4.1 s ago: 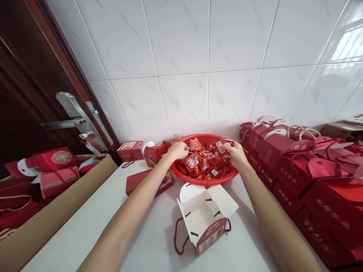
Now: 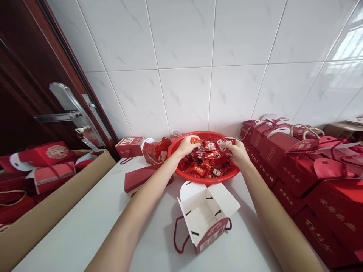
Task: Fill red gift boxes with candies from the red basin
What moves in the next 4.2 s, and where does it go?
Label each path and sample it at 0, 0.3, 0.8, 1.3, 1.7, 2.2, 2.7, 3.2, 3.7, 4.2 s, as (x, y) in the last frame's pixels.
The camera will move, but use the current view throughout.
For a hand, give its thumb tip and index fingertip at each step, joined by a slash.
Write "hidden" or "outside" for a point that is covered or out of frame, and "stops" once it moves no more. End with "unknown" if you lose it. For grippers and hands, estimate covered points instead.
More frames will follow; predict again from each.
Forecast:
left hand: (204, 144)/(201, 142) (197, 144)/(198, 139) (194, 162)/(194, 158) (201, 165)/(201, 154) (198, 158)/(201, 155) (205, 142)/(205, 144) (204, 144)/(207, 137) (205, 155)/(210, 155) (209, 166)/(211, 159) (206, 147)/(203, 150)

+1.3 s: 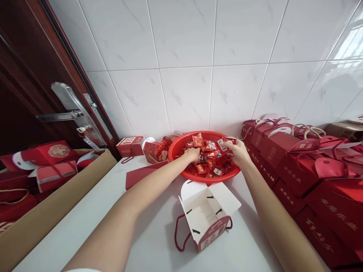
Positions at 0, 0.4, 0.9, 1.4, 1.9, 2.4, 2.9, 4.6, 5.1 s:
left hand: (201, 165)/(201, 153) (199, 158)/(201, 154) (205, 142)/(206, 144) (205, 144)/(208, 137) (206, 155)/(211, 155) (209, 166)/(211, 159) (206, 147)/(203, 149) (201, 142)/(206, 142) (189, 153)/(190, 151)

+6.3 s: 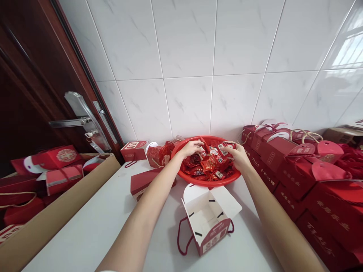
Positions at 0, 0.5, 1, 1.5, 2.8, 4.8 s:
left hand: (204, 152)/(206, 145) (193, 156)/(194, 154) (195, 159)/(195, 159) (201, 156)/(204, 148) (192, 224)/(198, 217) (201, 220)/(192, 216)
right hand: (220, 148)/(223, 145) (220, 147)/(223, 144) (220, 148)/(223, 145) (217, 151)/(217, 145) (197, 226)/(203, 228) (204, 244)/(205, 226)

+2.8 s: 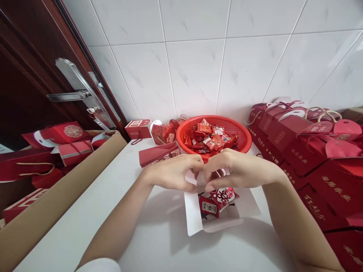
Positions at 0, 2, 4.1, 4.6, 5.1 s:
left hand: (198, 191)/(204, 186) (207, 188)/(198, 185) (220, 208)/(220, 190) (217, 207)/(220, 192) (208, 179)/(212, 169)
right hand: (205, 191)/(211, 194) (209, 206)/(210, 194) unknown

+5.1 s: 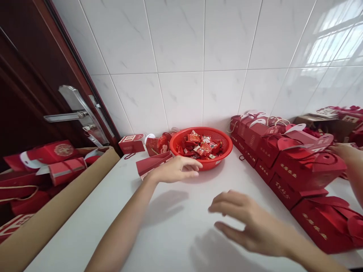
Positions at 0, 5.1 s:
left hand: (199, 175)/(203, 168) (81, 116)/(68, 117)
right hand: (219, 223)/(210, 217) (200, 238)/(195, 243)

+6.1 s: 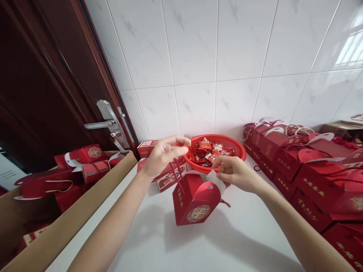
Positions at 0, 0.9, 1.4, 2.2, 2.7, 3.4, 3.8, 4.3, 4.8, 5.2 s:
left hand: (189, 148)/(191, 146) (200, 191)/(200, 189) (193, 217)/(207, 186) (197, 200)/(204, 174) (200, 165)/(202, 163) unknown
right hand: (219, 177)/(215, 172) (226, 179)/(224, 185) (206, 209)/(225, 206) (222, 217)/(226, 189) (225, 160)/(228, 161) (215, 156)/(218, 161) (216, 156)/(218, 160) (218, 149)/(219, 153) (217, 146)/(216, 147) (215, 149)/(216, 150)

